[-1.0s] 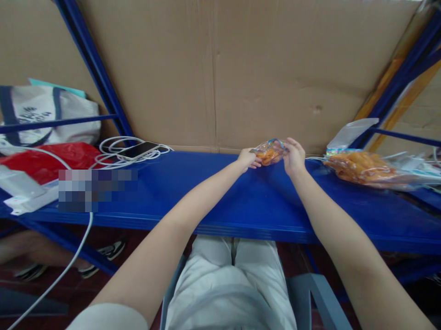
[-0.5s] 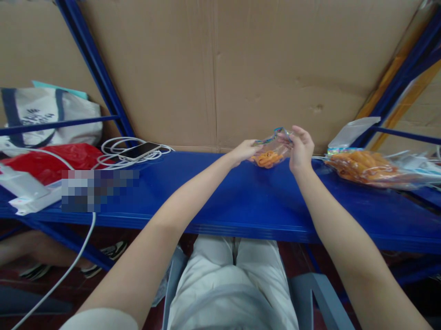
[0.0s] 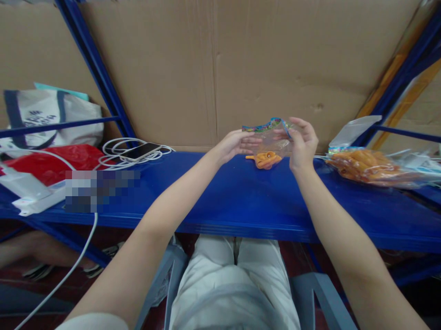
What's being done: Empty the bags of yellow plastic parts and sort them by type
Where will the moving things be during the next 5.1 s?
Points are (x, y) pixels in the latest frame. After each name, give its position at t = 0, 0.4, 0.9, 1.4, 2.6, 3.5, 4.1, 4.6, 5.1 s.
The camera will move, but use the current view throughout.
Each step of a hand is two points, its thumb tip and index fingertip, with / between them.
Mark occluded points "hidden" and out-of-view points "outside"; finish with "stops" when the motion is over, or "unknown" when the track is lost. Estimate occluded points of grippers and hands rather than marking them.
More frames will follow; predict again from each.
clear plastic bag with colorful header: (267, 138) (268, 129) (250, 123) (243, 144) (240, 147) stops
left hand: (257, 132)/(258, 132) (249, 122)/(263, 114) (238, 129)/(234, 123) (224, 160)/(224, 142) (221, 147)/(222, 150) (221, 143)/(222, 147) (222, 142)/(222, 147) (218, 140)/(219, 145) (218, 144)/(218, 147)
right hand: (288, 127)/(286, 119) (300, 123)/(298, 117) (271, 139)/(272, 131) unknown

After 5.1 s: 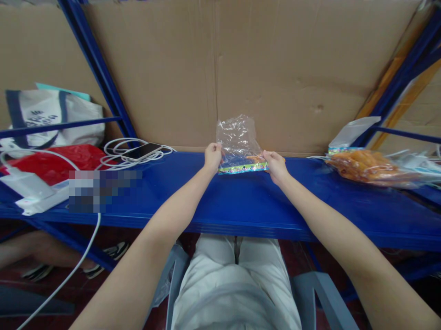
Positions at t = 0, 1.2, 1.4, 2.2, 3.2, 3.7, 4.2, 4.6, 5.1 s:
clear plastic bag with colorful header: (239, 146) (225, 190) (226, 188) (227, 183) (255, 147) (246, 153) (256, 158) (256, 158) (261, 150)
left hand: (219, 144)/(219, 147) (224, 169)/(234, 170) (223, 168)/(228, 171) (222, 153)/(225, 158) (233, 148)/(236, 158) (231, 149)/(229, 151) (238, 151)/(236, 152) (236, 155)/(237, 148) (239, 154)/(242, 138)
right hand: (260, 148)/(261, 158) (246, 169)/(241, 172) (248, 168)/(242, 169) (248, 167)/(251, 170) (279, 139)/(282, 147) (262, 147)/(266, 151) (269, 146)/(269, 151) (268, 148)/(269, 151) (272, 144)/(272, 150)

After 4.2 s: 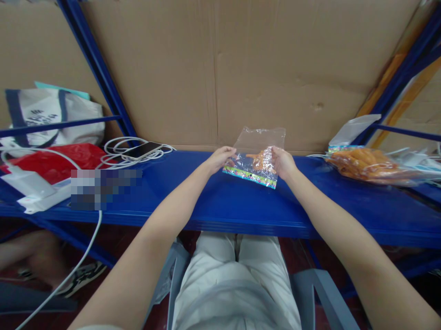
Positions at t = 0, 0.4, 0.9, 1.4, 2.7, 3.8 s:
clear plastic bag with colorful header: (256, 157) (256, 156) (261, 149) (261, 149) (253, 134) (192, 147)
left hand: (238, 149)/(236, 151) (236, 154)/(237, 146) (239, 152)/(242, 136) (233, 157)/(243, 143) (245, 159)/(261, 144) (176, 151)/(187, 136)

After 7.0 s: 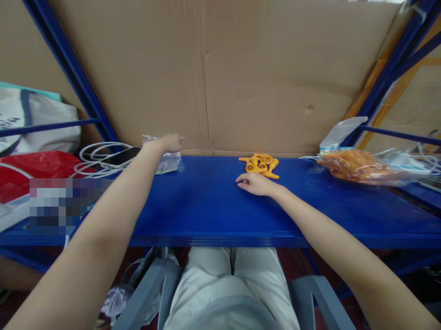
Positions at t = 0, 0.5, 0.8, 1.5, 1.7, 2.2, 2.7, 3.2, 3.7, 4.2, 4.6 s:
clear plastic bag with colorful header: (354, 164) (354, 164) (354, 164) (354, 164) (354, 164) (355, 163) (354, 164) (352, 164) (308, 158) (240, 150) (241, 158)
bunch of yellow plastic parts: (349, 162) (349, 162) (349, 162) (349, 162) (349, 162) (351, 161) (350, 163) (347, 163) (303, 157) (236, 150) (237, 157)
left hand: (178, 146)/(185, 139) (213, 154)/(215, 150) (218, 162)/(222, 160) (223, 169)/(229, 170) (224, 170)/(230, 171) (225, 171)/(231, 172) (225, 172)/(232, 173) (226, 173)/(232, 173) (232, 176)/(237, 176) (218, 147)/(228, 149) (221, 155)/(230, 155)
right hand: (238, 184)/(234, 183) (241, 182)/(235, 183) (247, 172)/(241, 173) (303, 168)/(300, 173) (328, 166)/(322, 170) (335, 172)/(330, 173) (358, 176)/(354, 173) (354, 166)/(351, 165) (297, 151)/(293, 165) (249, 138)/(254, 155) (257, 146)/(264, 163)

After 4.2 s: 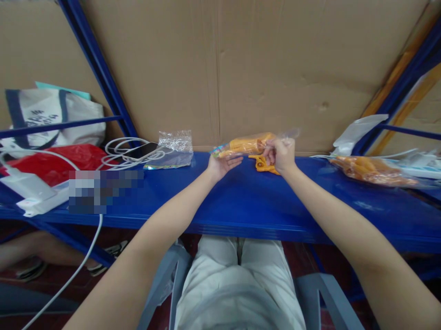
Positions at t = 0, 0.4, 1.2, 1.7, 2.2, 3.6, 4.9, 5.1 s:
clear plastic bag with colorful header: (252, 146) (252, 154) (243, 157) (244, 158) (248, 159) stops
bunch of yellow plastic parts: (248, 146) (249, 153) (241, 155) (243, 157) (247, 160) (244, 157) (245, 153) (247, 155)
left hand: (229, 143)/(239, 146) (232, 151)/(240, 152) (230, 156)/(230, 155) (233, 159)/(233, 160) (230, 160)/(233, 163) (236, 162)/(234, 151) (238, 161)/(238, 148) unknown
right hand: (261, 135)/(265, 152) (269, 143)/(275, 159) (250, 160)/(252, 158) (248, 162)/(249, 157) (259, 158)/(259, 149) (261, 153)/(259, 146) (260, 153)/(259, 140) (264, 147)/(262, 141)

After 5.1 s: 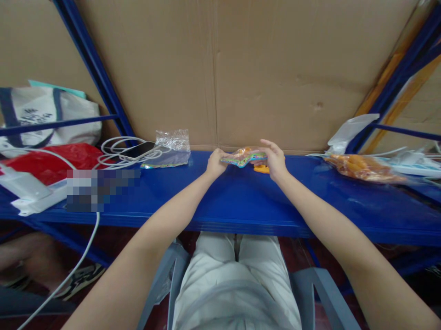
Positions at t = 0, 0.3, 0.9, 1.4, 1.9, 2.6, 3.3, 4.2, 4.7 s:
clear plastic bag with colorful header: (245, 156) (246, 157) (247, 156) (248, 149) (251, 142) (254, 156) (250, 159) stops
bunch of yellow plastic parts: (244, 154) (245, 154) (245, 156) (243, 160) (246, 163) stops
right hand: (260, 146)/(258, 140) (265, 141)/(260, 148) (256, 154)/(260, 151) (258, 143)/(259, 137) (268, 135)/(267, 126) (264, 154)/(268, 152) (263, 163)/(267, 158) (256, 161)/(265, 162) (267, 157)/(270, 156)

